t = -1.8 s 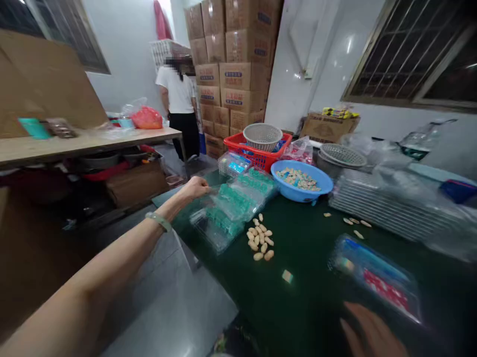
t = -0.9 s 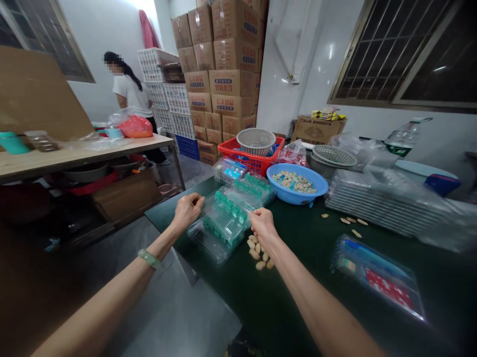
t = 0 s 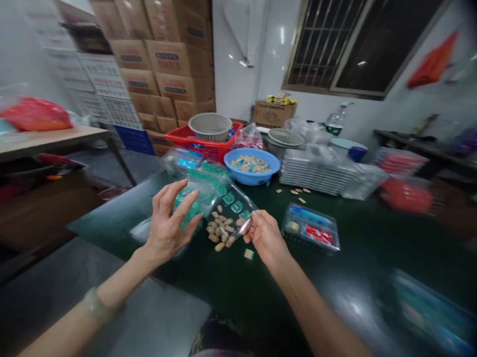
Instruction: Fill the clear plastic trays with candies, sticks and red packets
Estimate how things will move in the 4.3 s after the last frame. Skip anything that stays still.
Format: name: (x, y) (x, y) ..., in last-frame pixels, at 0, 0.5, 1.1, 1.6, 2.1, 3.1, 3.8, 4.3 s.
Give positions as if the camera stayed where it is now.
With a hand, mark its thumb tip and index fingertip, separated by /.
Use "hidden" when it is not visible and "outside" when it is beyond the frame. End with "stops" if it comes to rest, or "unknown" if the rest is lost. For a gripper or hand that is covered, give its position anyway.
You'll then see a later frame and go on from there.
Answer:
clear plastic lid with green inserts: (227, 206) (301, 236) (325, 208) (310, 212) (307, 219) (309, 218) (315, 209) (422, 245)
clear tray with red packet: (312, 228) (312, 228) (312, 228) (312, 228) (312, 228) (313, 222) (318, 213) (434, 255)
left hand: (199, 216)/(199, 194) (276, 224)/(296, 223) (331, 229)/(330, 217) (300, 203)/(296, 206) (298, 208)/(293, 193) (313, 234)/(321, 209) (315, 229)/(321, 201) (403, 275)/(430, 232)
right hand: (252, 210)/(253, 217) (341, 248)/(335, 231) (370, 237)/(366, 236) (336, 220)/(336, 221) (333, 229)/(337, 233) (342, 232)/(338, 229) (345, 222)/(335, 224) (310, 239)/(313, 224)

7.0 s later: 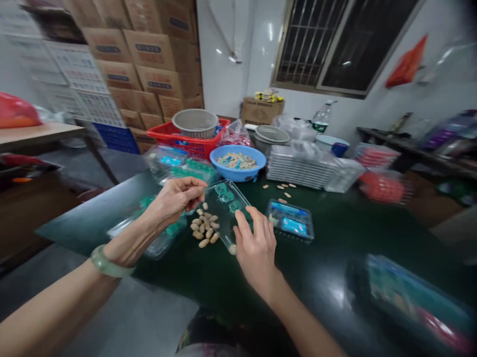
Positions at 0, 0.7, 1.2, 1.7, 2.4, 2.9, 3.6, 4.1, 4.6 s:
clear plastic lid with green inserts: (226, 211) (312, 275) (312, 227) (291, 206) (288, 214) (290, 214) (299, 200) (315, 229) (306, 255)
clear tray with blue packet: (291, 220) (291, 220) (291, 220) (291, 220) (291, 220) (291, 220) (300, 205) (318, 234) (309, 260)
left hand: (206, 190)/(205, 187) (297, 236)/(296, 234) (269, 178)/(294, 201) (281, 193)/(277, 195) (293, 224)/(292, 199) (293, 236)/(298, 205) (294, 220)/(301, 190) (309, 251)/(322, 216) (307, 285)/(304, 242)
right hand: (240, 227)/(236, 211) (311, 236)/(315, 218) (338, 219)/(336, 212) (312, 210)/(311, 206) (308, 217)/(309, 214) (314, 216)/(315, 210) (332, 216)/(320, 214) (348, 241)/(339, 237) (341, 263)/(333, 261)

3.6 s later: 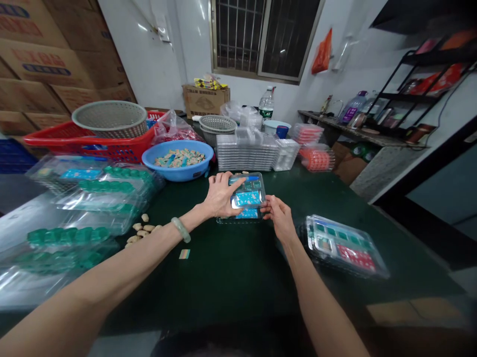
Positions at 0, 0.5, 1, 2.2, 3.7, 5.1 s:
clear plastic lid with green inserts: (244, 189) (260, 215) (257, 243) (257, 246) (253, 247) (272, 238)
clear tray with blue packet: (244, 193) (258, 218) (255, 244) (257, 248) (252, 249) (264, 238)
left hand: (242, 209)/(245, 179) (253, 235)/(260, 200) (255, 267)/(251, 228) (257, 281)/(259, 238) (251, 269)/(250, 233) (256, 254)/(265, 218)
right hand: (272, 197)/(265, 197) (282, 216)/(277, 214) (280, 237)/(276, 237) (264, 242)/(262, 247) (276, 271)/(282, 279) (294, 269)/(289, 266)

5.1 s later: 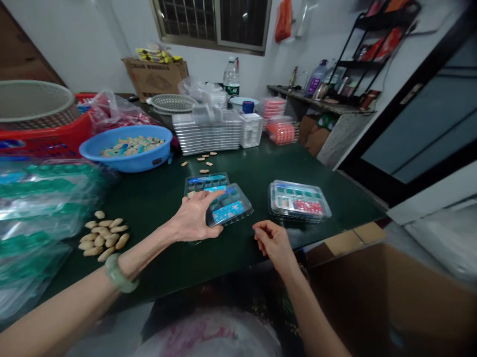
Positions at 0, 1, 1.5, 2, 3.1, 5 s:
clear plastic lid with green inserts: (226, 204) (297, 186) (293, 195) stops
clear tray with blue packet: (226, 208) (298, 190) (299, 199) stops
clear plastic lid with green inserts: (19, 246) (19, 246) (19, 246) (19, 246) outside outside
left hand: (220, 224)/(226, 191) (304, 211)/(309, 178) (179, 188)/(180, 164) outside outside outside
right hand: (256, 229)/(253, 229) (258, 232)/(253, 230) (222, 236)/(224, 238) (152, 212)/(163, 217) (22, 254)/(36, 230) (49, 226)/(52, 238)

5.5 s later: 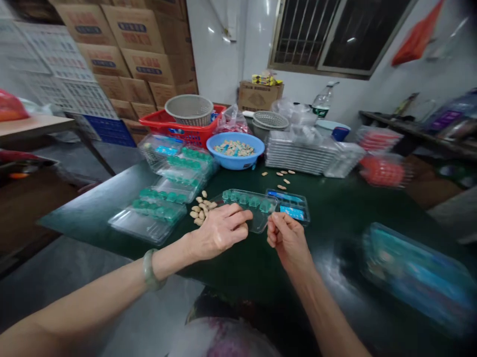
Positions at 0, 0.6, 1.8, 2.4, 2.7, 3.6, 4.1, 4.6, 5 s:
clear plastic lid with green inserts: (247, 209) (289, 261) (288, 261) (290, 260) (293, 261) (256, 257) (255, 274) (262, 272) (259, 264)
left hand: (245, 229)/(242, 233) (299, 297)/(291, 290) (268, 211)/(270, 202) (265, 218)/(268, 213) (261, 242)/(261, 238) (221, 237)/(258, 225) (225, 234)/(268, 236) (236, 230)/(274, 237) (239, 224)/(275, 234)
right hand: (273, 213)/(271, 222) (338, 261)/(339, 263) (312, 219)/(306, 213) (312, 253)/(310, 241) (297, 308)/(297, 305) (244, 316)/(235, 333) (276, 237)/(265, 230) (276, 242)/(271, 245) (277, 245)/(274, 252)

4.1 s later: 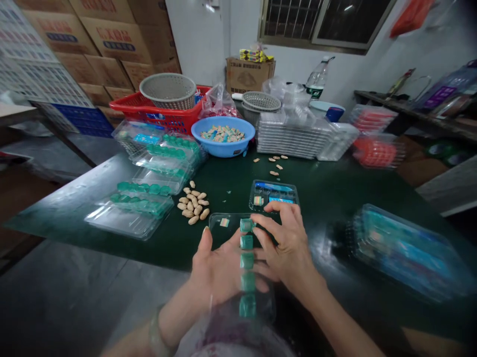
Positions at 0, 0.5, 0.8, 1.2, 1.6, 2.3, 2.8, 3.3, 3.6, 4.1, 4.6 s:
clear plastic lid with green inserts: (242, 266) (249, 262) (247, 255) (250, 256) (251, 258) (249, 254) (238, 244) (283, 176) (277, 189) (278, 190) (276, 171)
clear tray with blue packet: (274, 197) (274, 197) (274, 197) (274, 197) (274, 197) (274, 197) (274, 197) (274, 197) (274, 197) (277, 194) (275, 174)
left hand: (209, 226)/(257, 225) (223, 221)/(263, 226) (225, 215)/(263, 222) (225, 214)/(263, 221) (226, 216)/(265, 221) (228, 214)/(263, 216) (215, 204)/(254, 208) (302, 195)/(295, 164) (294, 213)/(292, 180) (293, 216)/(294, 184) (283, 188)/(289, 161)
right hand: (264, 226)/(253, 219) (265, 231)/(261, 233) (266, 233)/(263, 241) (269, 226)/(259, 218) (267, 223)/(266, 229) (266, 223)/(260, 226) (290, 222)/(274, 205) (304, 248)/(297, 242) (306, 249)/(298, 245) (308, 250)/(299, 243) (247, 228)/(247, 226)

